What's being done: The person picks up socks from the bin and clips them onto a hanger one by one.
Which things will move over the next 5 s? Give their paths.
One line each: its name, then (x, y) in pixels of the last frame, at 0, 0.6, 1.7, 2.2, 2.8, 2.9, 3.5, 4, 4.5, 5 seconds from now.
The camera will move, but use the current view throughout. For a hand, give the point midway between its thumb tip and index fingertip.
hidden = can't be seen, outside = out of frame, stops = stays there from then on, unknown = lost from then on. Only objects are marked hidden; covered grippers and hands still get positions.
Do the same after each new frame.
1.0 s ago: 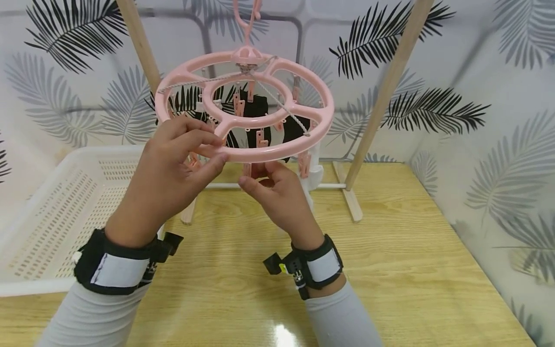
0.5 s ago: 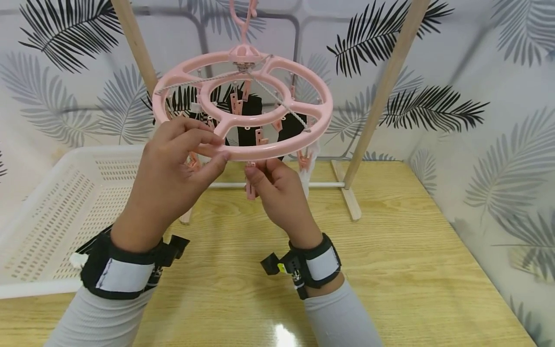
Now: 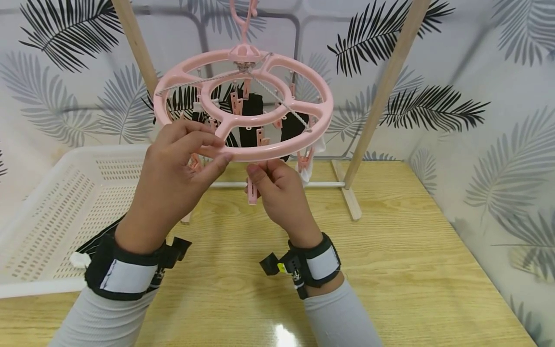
black sock with white stripes: (97, 242) (97, 242) (131, 236) (129, 238) (131, 223) (136, 214) (166, 202) (222, 226) (243, 228) (237, 228)
left hand: (232, 155) (178, 134) (166, 208) (160, 215) (153, 190) (157, 185) (183, 172) (237, 194) (250, 204) (246, 193)

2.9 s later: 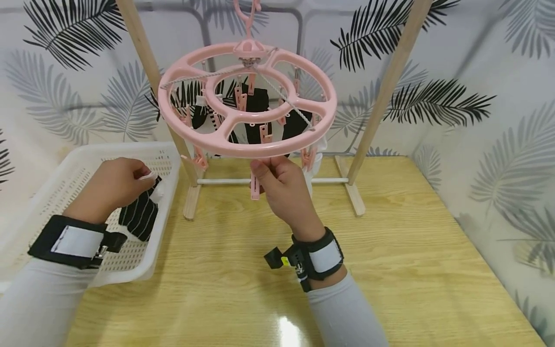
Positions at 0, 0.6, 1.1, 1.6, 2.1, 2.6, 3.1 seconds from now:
black sock with white stripes: (141, 211) (171, 198) (227, 222) (247, 224) (241, 224) (242, 226) (242, 222)
left hand: (161, 182) (187, 169) (241, 191) (254, 201) (249, 189) (251, 186) (247, 185)

